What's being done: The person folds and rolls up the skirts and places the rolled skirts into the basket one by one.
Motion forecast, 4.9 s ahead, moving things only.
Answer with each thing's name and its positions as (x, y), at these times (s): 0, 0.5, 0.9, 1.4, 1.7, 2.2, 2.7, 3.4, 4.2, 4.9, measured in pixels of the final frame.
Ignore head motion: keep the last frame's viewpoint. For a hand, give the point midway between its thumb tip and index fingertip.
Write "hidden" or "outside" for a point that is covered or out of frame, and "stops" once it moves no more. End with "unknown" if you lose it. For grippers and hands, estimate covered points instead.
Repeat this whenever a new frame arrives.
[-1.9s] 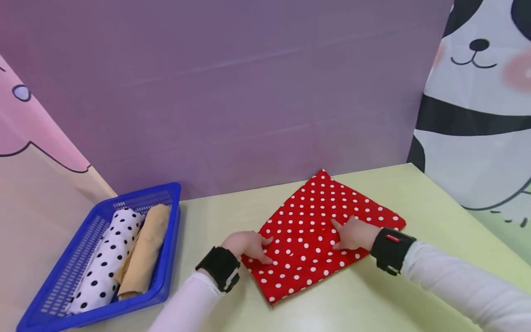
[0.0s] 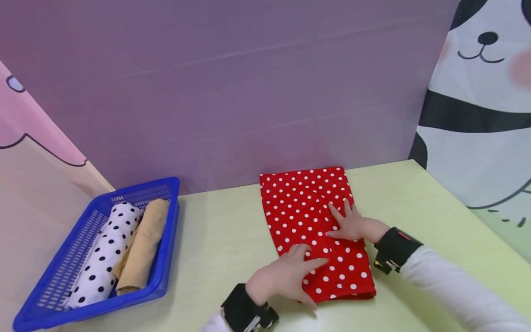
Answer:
left hand: (323, 284) (316, 303) (312, 305) (307, 304) (310, 304) (313, 304) (314, 307) (310, 294) (306, 266) (310, 273)
right hand: (332, 221) (330, 223) (346, 257) (354, 291) (352, 292) (345, 300) (340, 301) (344, 291) (347, 275) (345, 263)

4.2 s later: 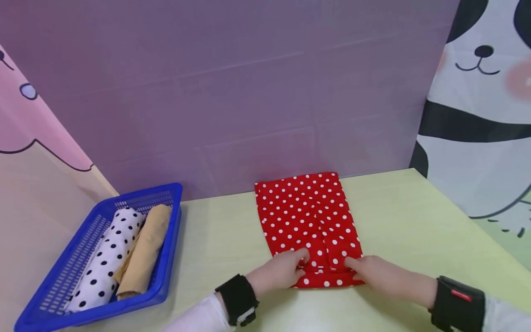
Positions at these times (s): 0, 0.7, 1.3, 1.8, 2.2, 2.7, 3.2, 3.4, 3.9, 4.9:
red skirt with white polka dots: (309, 233) (309, 232) (309, 232) (309, 232) (309, 230) (303, 230) (300, 229) (302, 230) (302, 229) (300, 225)
left hand: (307, 273) (311, 280) (315, 290) (314, 288) (311, 281) (311, 274) (309, 269) stops
right hand: (348, 283) (346, 270) (345, 292) (349, 294) (343, 282) (338, 278) (338, 273) (336, 267) (335, 263) (328, 266)

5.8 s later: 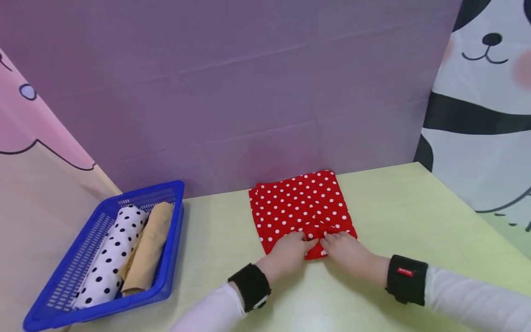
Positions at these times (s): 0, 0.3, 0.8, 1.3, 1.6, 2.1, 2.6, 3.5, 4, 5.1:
left hand: (315, 252) (312, 256) (313, 248) (313, 240) (313, 238) (313, 239) (312, 249) (306, 244) (306, 232) (308, 241)
right hand: (329, 253) (326, 251) (324, 246) (327, 247) (332, 251) (326, 247) (324, 247) (319, 244) stops

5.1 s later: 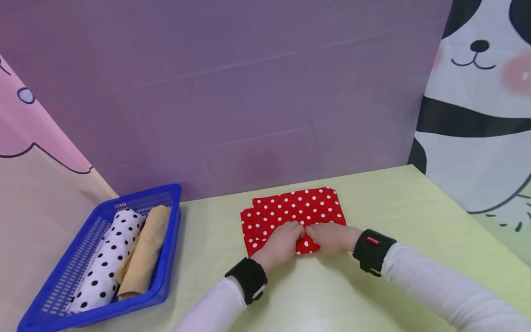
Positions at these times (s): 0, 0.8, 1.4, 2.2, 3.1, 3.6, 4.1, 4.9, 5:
red skirt with white polka dots: (295, 222) (295, 224) (296, 224) (299, 239) (300, 238) (300, 235) (300, 238) (302, 246) (302, 246)
left hand: (303, 244) (297, 248) (297, 239) (297, 255) (293, 257) (298, 245) (298, 241) (298, 252) (298, 252)
right hand: (312, 245) (312, 249) (316, 245) (313, 253) (313, 249) (315, 250) (315, 251) (319, 254) (318, 256)

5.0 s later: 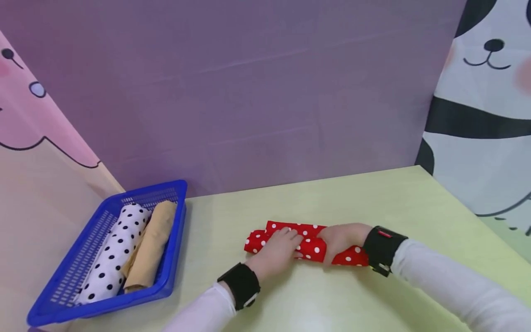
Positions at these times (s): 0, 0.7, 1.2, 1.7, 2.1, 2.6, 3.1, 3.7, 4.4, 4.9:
red skirt with white polka dots: (307, 244) (308, 240) (308, 241) (309, 242) (312, 243) (311, 245) (310, 243) (311, 243) (313, 254) (311, 257)
left hand: (303, 250) (305, 236) (305, 245) (305, 246) (306, 250) (309, 249) (307, 250) (310, 250) (325, 246) (325, 247)
right hand: (323, 256) (318, 246) (320, 245) (321, 249) (321, 248) (323, 252) (317, 246) (318, 247) (313, 240) (310, 241)

